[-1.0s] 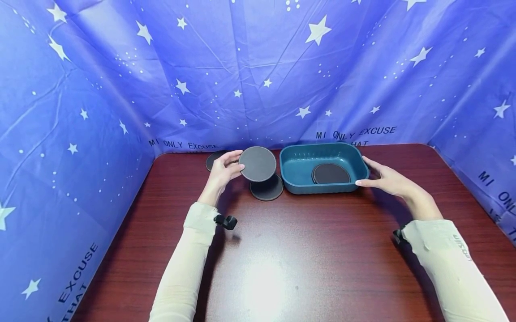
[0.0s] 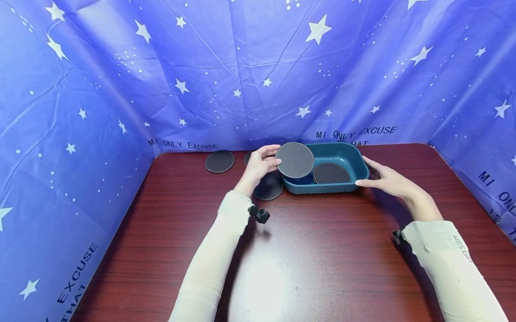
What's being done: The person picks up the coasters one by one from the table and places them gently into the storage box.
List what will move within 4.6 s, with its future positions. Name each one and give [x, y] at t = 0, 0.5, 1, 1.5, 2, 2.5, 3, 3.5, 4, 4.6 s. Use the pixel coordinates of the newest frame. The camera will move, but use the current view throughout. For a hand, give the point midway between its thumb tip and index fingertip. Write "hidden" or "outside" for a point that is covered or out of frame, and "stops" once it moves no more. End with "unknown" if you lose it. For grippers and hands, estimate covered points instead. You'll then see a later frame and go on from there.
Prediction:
round black coaster: [295, 160] [314, 162] [327, 168] [329, 172] stops
left hand: [284, 153] [306, 155] [318, 159] [320, 165] [326, 167] [321, 158] [307, 161] [283, 165] [266, 171] [259, 177]

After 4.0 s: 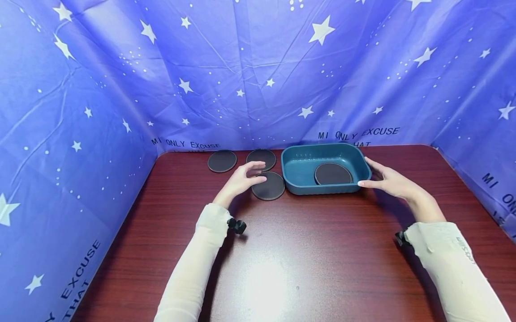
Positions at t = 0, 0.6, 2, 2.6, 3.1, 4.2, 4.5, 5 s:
round black coaster: [268, 186] [268, 186] [269, 185] [268, 181] [266, 181] [260, 168] [261, 165] [264, 161]
left hand: [268, 171] [261, 177] [267, 184] [263, 177] [258, 176] [252, 164] [251, 161] [254, 157]

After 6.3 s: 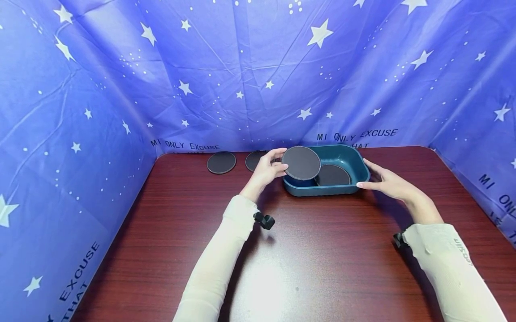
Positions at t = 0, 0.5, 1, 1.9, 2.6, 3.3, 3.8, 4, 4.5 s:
round black coaster: [301, 163] [319, 167] [328, 170] [330, 175] stops
left hand: [291, 158] [310, 161] [320, 163] [325, 168] [320, 157] [295, 145] [270, 149] [260, 149] [237, 149]

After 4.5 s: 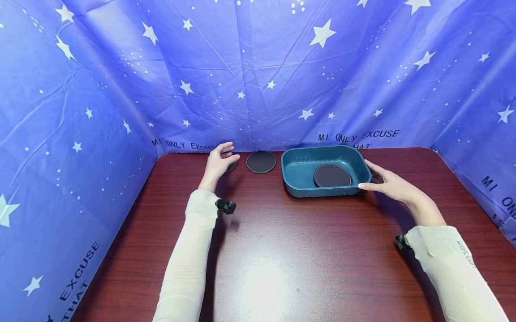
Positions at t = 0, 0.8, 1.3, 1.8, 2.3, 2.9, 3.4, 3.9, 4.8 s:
round black coaster: [224, 164] [224, 164] [222, 162] [224, 162] [222, 163] [223, 164] [226, 162] [236, 158] [266, 157]
left hand: [238, 149] [217, 153] [217, 162] [224, 164] [215, 163] [214, 164] [217, 160] [226, 156] [257, 153]

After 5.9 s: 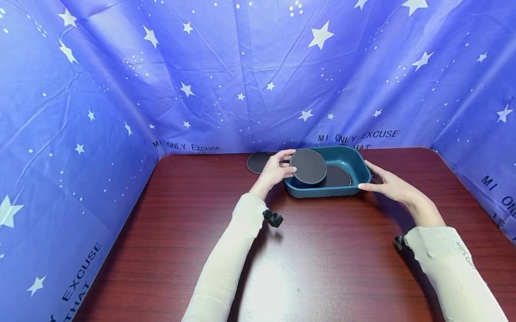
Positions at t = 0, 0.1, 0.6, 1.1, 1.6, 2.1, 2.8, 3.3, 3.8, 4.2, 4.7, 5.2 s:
round black coaster: [308, 165] [311, 167] [325, 169] [327, 173] stops
left hand: [300, 160] [304, 160] [318, 161] [321, 166] [322, 169] [320, 167] [305, 150] [285, 141] [267, 143] [260, 151] [259, 160] [264, 162]

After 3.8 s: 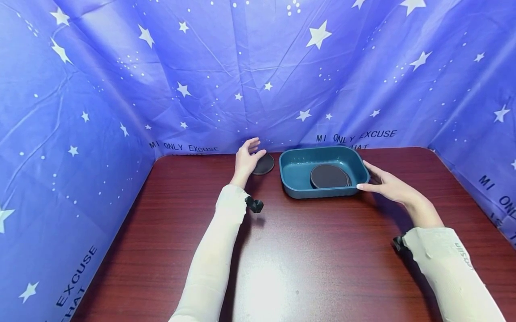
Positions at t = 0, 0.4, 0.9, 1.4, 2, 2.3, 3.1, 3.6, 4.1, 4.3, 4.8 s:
round black coaster: [261, 164] [261, 164] [260, 163] [262, 162] [262, 166] [262, 167] [263, 158] [264, 150] [279, 152] [285, 155] [302, 160]
left hand: [265, 144] [258, 151] [257, 161] [262, 163] [255, 161] [255, 162] [255, 153] [255, 146] [270, 147] [276, 149] [293, 153]

